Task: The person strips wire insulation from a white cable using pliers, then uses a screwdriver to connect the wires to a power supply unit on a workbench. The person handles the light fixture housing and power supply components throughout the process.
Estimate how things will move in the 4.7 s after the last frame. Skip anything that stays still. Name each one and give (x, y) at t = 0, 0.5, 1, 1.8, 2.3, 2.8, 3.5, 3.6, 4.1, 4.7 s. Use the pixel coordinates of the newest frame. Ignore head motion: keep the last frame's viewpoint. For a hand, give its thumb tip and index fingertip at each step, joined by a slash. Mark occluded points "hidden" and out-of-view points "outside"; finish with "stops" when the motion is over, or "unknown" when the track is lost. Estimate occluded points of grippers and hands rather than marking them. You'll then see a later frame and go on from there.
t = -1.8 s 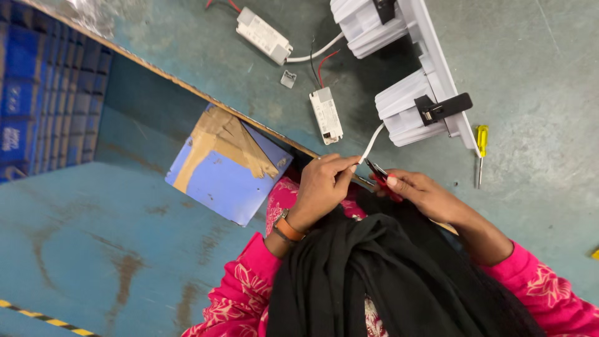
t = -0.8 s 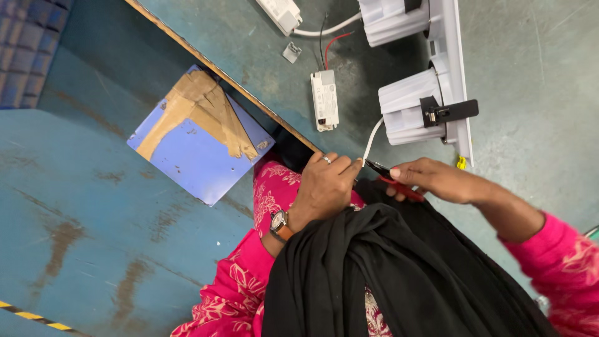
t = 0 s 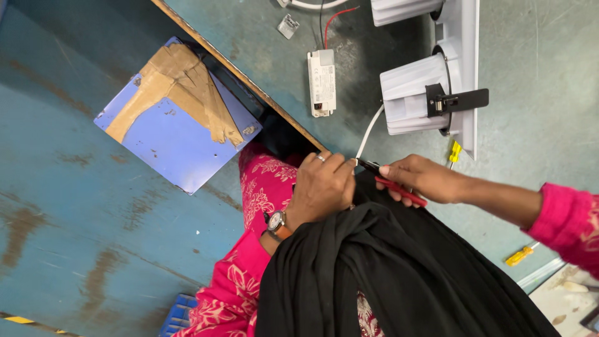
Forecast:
red-handled cutting pliers: (389, 183) (382, 182) (384, 182) (393, 191) (377, 178) (378, 176) (388, 173) (389, 172) (395, 166) (396, 167)
white cable of the light fixture: (367, 133) (365, 137) (363, 138) (373, 130) (387, 131) (387, 131) (389, 128) (387, 128) (383, 131) (380, 132)
left hand: (351, 171)/(352, 160) (354, 166)/(351, 163) (367, 169)/(367, 166) (380, 137)/(369, 143) (392, 135)/(388, 140) (393, 136)/(388, 140) (396, 133)/(389, 134) (393, 132)/(387, 134) (389, 135)/(386, 135) (386, 134)/(382, 136)
right hand: (382, 168)/(385, 193) (388, 167)/(374, 185) (396, 185)/(374, 179) (407, 198)/(379, 189) (391, 185)/(361, 182) (393, 180)/(363, 175) (385, 177)/(393, 163) (386, 177)/(394, 161) (387, 165)/(405, 154) (386, 166)/(407, 153)

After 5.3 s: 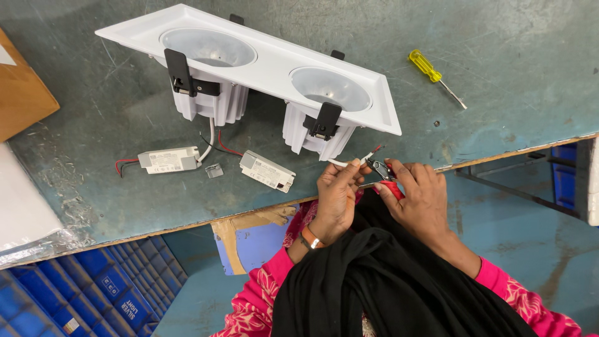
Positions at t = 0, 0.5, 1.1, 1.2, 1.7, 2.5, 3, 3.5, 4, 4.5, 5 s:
red-handled cutting pliers: (388, 180) (388, 182) (410, 175) (398, 162) (382, 159) (380, 184) (386, 183) (384, 182) (380, 180) stops
right hand: (376, 187)/(389, 161) (379, 191)/(388, 166) (387, 178)/(396, 159) (378, 176)/(386, 157) (367, 169)/(370, 159) (380, 191)/(369, 183) (378, 189)/(385, 166) (377, 188)/(386, 166) (374, 187)/(384, 162) (374, 184)/(384, 163) (371, 187)/(380, 157)

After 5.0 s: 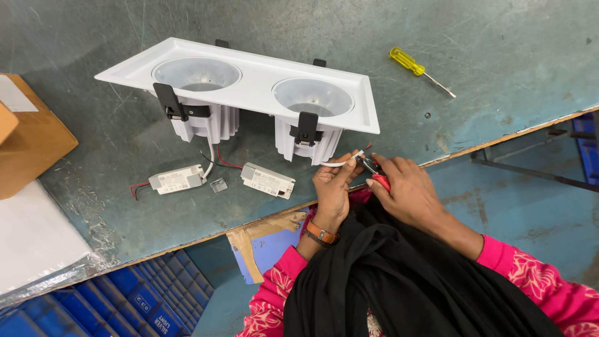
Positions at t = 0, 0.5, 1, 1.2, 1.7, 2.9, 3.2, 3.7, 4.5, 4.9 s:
red-handled cutting pliers: (377, 175) (380, 154) (358, 153) (356, 150) (356, 146) (355, 142) (369, 165) (355, 164) stops
white cable of the light fixture: (339, 164) (334, 162) (325, 153) (329, 153) (330, 156) (335, 149) (329, 153) (323, 154) (316, 153) (316, 154)
left hand: (351, 161)/(351, 155) (349, 166)/(351, 159) (339, 167)/(345, 163) (335, 165)/(342, 159) (343, 198)/(336, 185) (332, 144)/(331, 152) (324, 141)/(327, 151) (316, 142)/(321, 146) (307, 140)/(315, 141) (306, 139)/(316, 143)
right hand: (369, 182)/(376, 152) (366, 176)/(369, 151) (348, 180)/(348, 163) (346, 170)/(343, 157) (344, 166)/(342, 150) (344, 157)/(346, 144) (355, 174)/(356, 149) (353, 179)/(348, 140) (358, 177)/(351, 137) (358, 182)/(349, 141)

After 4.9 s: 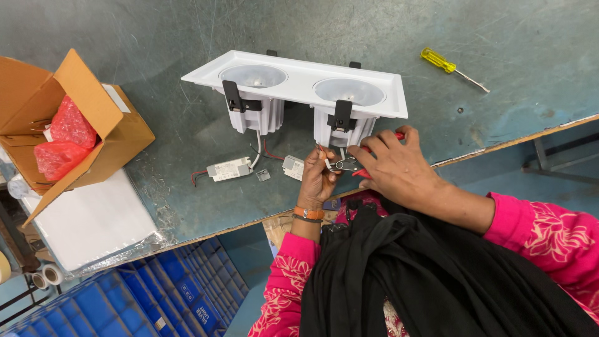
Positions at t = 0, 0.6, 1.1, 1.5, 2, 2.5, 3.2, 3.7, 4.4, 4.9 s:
red-handled cutting pliers: (359, 167) (367, 165) (369, 160) (371, 158) (374, 158) (380, 157) (377, 160) (372, 157) (376, 153) (375, 151)
white cable of the light fixture: (328, 165) (338, 160) (342, 158) (344, 157) (349, 150) (350, 147) (353, 147) (352, 149) (350, 153) (349, 153)
left hand: (319, 152)/(328, 155) (336, 150)/(336, 158) (342, 146)/(342, 155) (344, 145)/(345, 154) (349, 142)/(346, 153) (346, 137)/(352, 149) (352, 135)/(355, 147) (353, 135)/(354, 149) (350, 137)/(348, 152) (349, 136)/(348, 149)
right hand: (363, 187)/(352, 149) (370, 180)/(358, 147) (375, 173)/(364, 146) (373, 170)/(365, 145) (375, 172)/(365, 140) (372, 176)/(370, 137) (365, 181)/(369, 138) (368, 174)/(366, 136) (375, 164)/(368, 140) (374, 161)/(369, 139)

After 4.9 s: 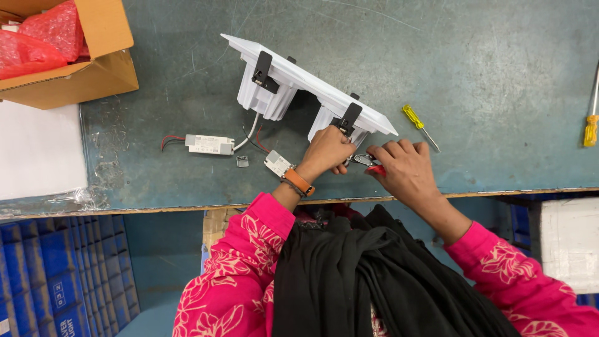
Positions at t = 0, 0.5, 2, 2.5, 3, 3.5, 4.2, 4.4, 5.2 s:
red-handled cutting pliers: (373, 164) (377, 173) (401, 185) (387, 161) (385, 155) (389, 154) (402, 161) (398, 164) (386, 169)
left hand: (352, 145)/(346, 157) (353, 148)/(350, 157) (338, 176)/(352, 165) (357, 171)/(357, 165) (358, 165)/(356, 167) (359, 164)/(362, 158) (363, 162)/(367, 152) (368, 158)/(369, 152) (362, 159)/(362, 158)
right hand: (369, 174)/(371, 153) (369, 175)/(362, 172) (385, 203)/(393, 180) (372, 187)/(387, 159) (370, 182)/(382, 158) (371, 181)/(382, 163) (380, 181)/(381, 175) (379, 189)/(374, 175) (366, 193)/(372, 169)

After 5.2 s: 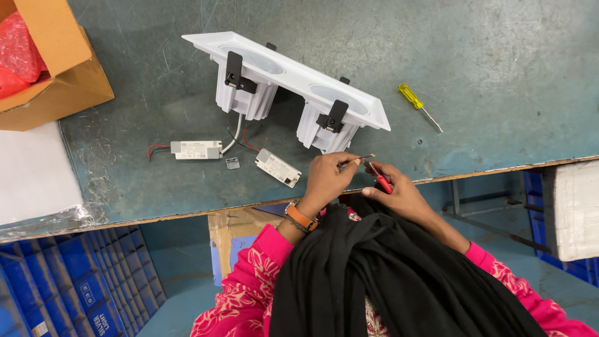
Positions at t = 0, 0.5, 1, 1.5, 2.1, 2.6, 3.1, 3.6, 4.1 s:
red-handled cutting pliers: (379, 178) (377, 174) (376, 171) (442, 178) outside outside outside outside hidden
green-handled wire stripper: outside outside outside outside outside outside outside (571, 77) (452, 142)
white cable of the light fixture: (344, 162) (344, 161) (347, 159) (353, 164) (352, 158) (345, 150) (343, 157) (346, 144) (379, 136)
left hand: (357, 160)/(357, 157) (356, 160)/(358, 159) (358, 158)/(358, 158) (367, 161)/(365, 158) (363, 153)/(361, 147) (355, 149)/(348, 146) (352, 158)/(346, 155) (355, 145)/(350, 140) (384, 134)/(382, 134)
right hand: (365, 192)/(371, 164) (363, 188)/(363, 169) (361, 180)/(372, 180) (396, 183)/(407, 150) (589, 85)/outside outside outside (565, 90)/(528, 69) (435, 165)/(431, 132)

